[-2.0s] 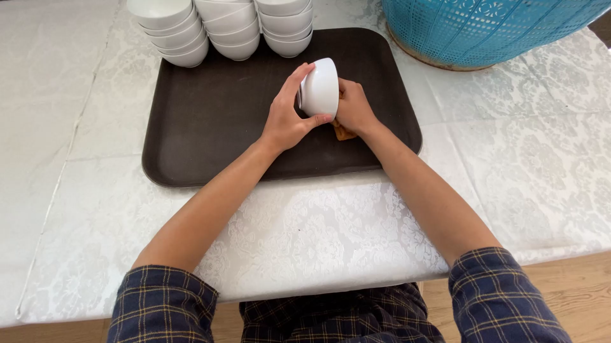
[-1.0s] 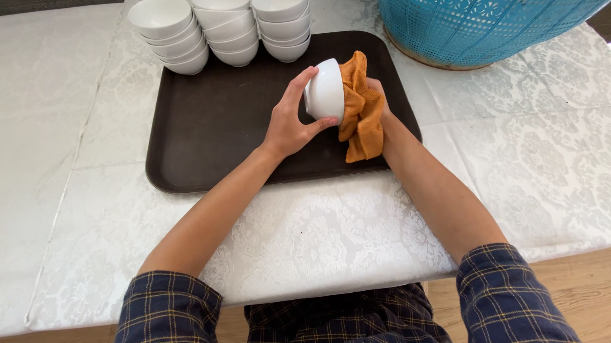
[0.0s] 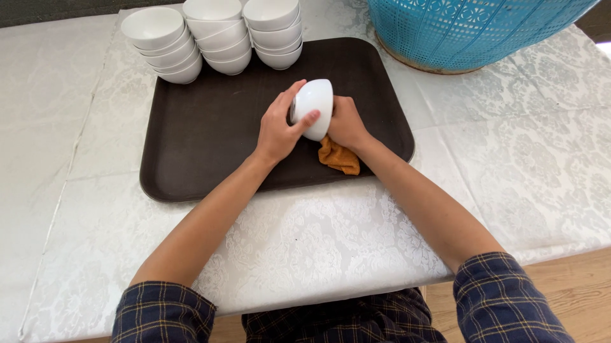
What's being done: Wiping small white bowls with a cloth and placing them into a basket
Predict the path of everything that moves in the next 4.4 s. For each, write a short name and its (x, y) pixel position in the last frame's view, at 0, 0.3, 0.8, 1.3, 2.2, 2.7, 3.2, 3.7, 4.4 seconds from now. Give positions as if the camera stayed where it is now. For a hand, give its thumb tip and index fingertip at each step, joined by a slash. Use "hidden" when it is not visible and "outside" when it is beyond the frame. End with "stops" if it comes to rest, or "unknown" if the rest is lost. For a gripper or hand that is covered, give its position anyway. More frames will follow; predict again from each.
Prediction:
small white bowl: (313, 109) (332, 103) (302, 111) (311, 108) (298, 101) (302, 115) (307, 100) (316, 105) (297, 104)
orange cloth: (338, 156) (363, 134) (328, 152) (343, 160) (338, 133) (326, 130) (345, 135) (352, 140) (333, 118)
left hand: (321, 110)/(303, 78) (338, 136)/(331, 91) (287, 90)/(308, 114) (322, 119)/(301, 77) (288, 88)/(298, 83) (286, 89)/(310, 112) (320, 112)/(294, 71) (297, 93)/(302, 92) (281, 86)/(287, 93)
right hand: (310, 111)/(321, 118) (316, 111)/(318, 110) (304, 115)/(300, 113) (313, 114)/(321, 117) (306, 120)/(309, 113) (304, 108)/(301, 96) (333, 87)/(322, 88) (332, 84)/(324, 93) (331, 81)/(328, 72)

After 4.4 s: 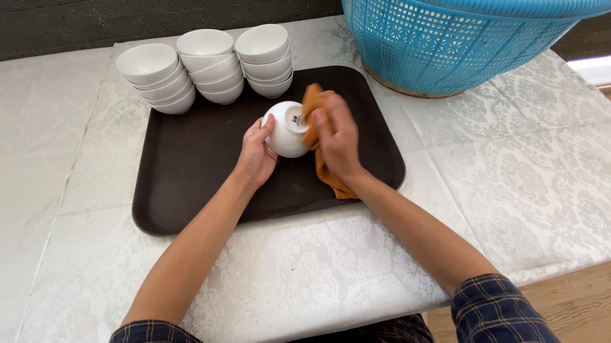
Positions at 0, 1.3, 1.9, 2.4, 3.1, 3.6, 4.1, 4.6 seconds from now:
small white bowl: (287, 130) (289, 131) (298, 134) (306, 137) (283, 129) (286, 128) (293, 128) (303, 130)
orange cloth: (323, 143) (315, 142) (317, 125) (330, 155) (313, 156) (319, 156) (313, 151) (337, 142)
left hand: (272, 113)/(278, 119) (285, 126)/(292, 120) (277, 116)/(302, 118) (299, 136)/(312, 139) (262, 113)/(279, 115) (270, 117)/(283, 119) (287, 132)/(299, 129) (322, 161)/(323, 152)
right hand: (320, 108)/(316, 100) (297, 127)/(298, 104) (282, 152)/(284, 121) (314, 114)/(306, 109) (313, 130)/(306, 117) (319, 130)/(314, 119) (300, 131)/(295, 110) (335, 101)/(310, 113)

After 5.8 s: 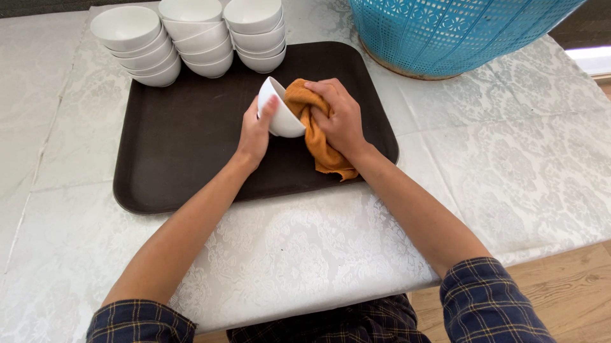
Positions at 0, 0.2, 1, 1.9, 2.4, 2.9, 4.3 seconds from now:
small white bowl: (280, 110) (283, 125) (296, 114) (281, 113) (284, 95) (306, 70) (310, 48)
orange cloth: (317, 129) (315, 141) (328, 133) (327, 150) (321, 156) (321, 141) (325, 116)
left hand: (277, 96)/(283, 96) (279, 102)/(291, 121) (315, 144)/(293, 82) (288, 102)/(275, 91) (276, 96)/(252, 87) (303, 119)/(288, 107) (306, 134)/(292, 120)
right hand: (312, 103)/(304, 85) (286, 133)/(275, 121) (291, 127)/(279, 115) (314, 118)/(306, 117) (296, 118)/(301, 105) (306, 93)/(314, 74) (317, 72)/(320, 69)

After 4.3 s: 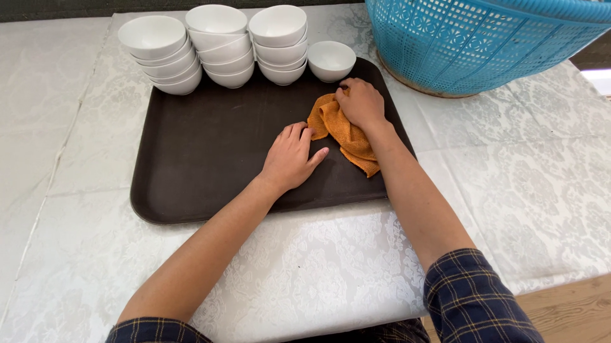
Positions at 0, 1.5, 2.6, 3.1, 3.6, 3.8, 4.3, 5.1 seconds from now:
orange cloth: (344, 131) (516, 4) outside outside outside (476, 23) (327, 129) (320, 135)
small white bowl: hidden hidden (386, 5) outside outside (347, 72) (302, 133) (304, 143)
left hand: (327, 149)/(313, 134) (350, 119)/(345, 121) outside unknown
right hand: (339, 87)/(341, 85) (519, 26)/outside (559, 3)/outside (544, 7)/outside outside (485, 31)/outside (334, 133)/(333, 110) (314, 158)/(304, 139)

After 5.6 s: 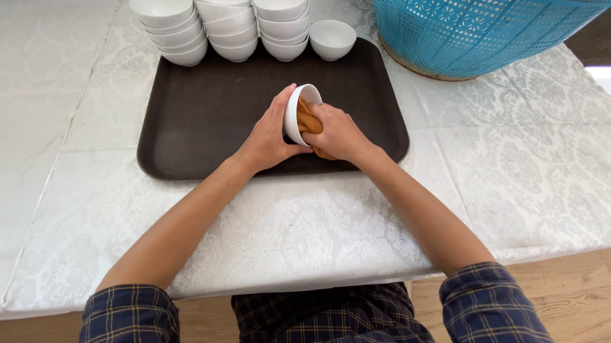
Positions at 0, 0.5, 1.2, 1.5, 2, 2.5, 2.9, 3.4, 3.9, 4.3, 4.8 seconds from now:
orange cloth: (310, 121) (315, 134) (315, 116) (330, 141) (331, 102) (328, 139) (327, 132) (317, 117) (325, 128) (314, 123) (318, 121)
small white bowl: (301, 114) (306, 118) (303, 120) (305, 123) (304, 122) (305, 121) (301, 119) (304, 124) (293, 117) (298, 142) (293, 110)
left hand: (316, 156)/(295, 85) (313, 162)/(298, 89) (319, 159)/(299, 90) (321, 162)/(308, 95) (317, 160)/(296, 91) (321, 164)/(306, 95) (317, 161)/(299, 92) (318, 164)/(301, 94) (309, 150)/(289, 88) (299, 142)/(306, 121) (304, 138)/(291, 87)
right hand: (302, 137)/(299, 112) (305, 140)/(302, 116) (310, 126)/(306, 104) (309, 141)/(306, 125) (323, 114)/(332, 90) (313, 143)/(315, 129) (320, 118)/(313, 115) (319, 129)/(313, 108) (320, 138)/(313, 115) (315, 132)/(312, 112) (302, 136)/(318, 99)

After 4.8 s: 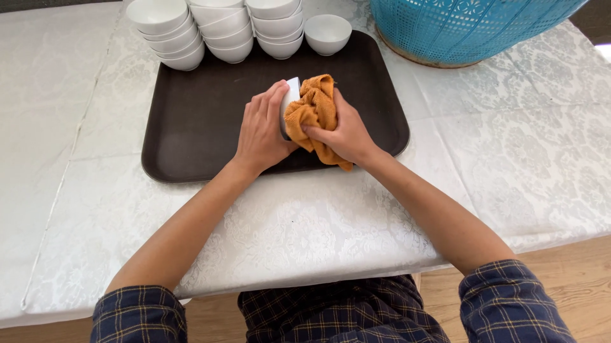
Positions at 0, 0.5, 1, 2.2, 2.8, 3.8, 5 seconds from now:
orange cloth: (315, 116) (326, 112) (337, 107) (302, 109) (326, 109) (337, 114) (327, 115)
small white bowl: (290, 107) (294, 107) (298, 105) (287, 96) (292, 107) (305, 109) (288, 109)
left hand: (303, 134)/(286, 84) (313, 132)/(280, 82) (306, 138)/(283, 81) (276, 97)/(288, 105) (278, 97)/(289, 90) (295, 109)/(302, 102) (272, 102)/(286, 96)
right hand: (300, 132)/(314, 94) (308, 111)/(326, 91) (320, 95)/(335, 86) (290, 141)/(285, 110) (311, 100)/(319, 79) (334, 91)/(330, 88) (319, 104)/(324, 90)

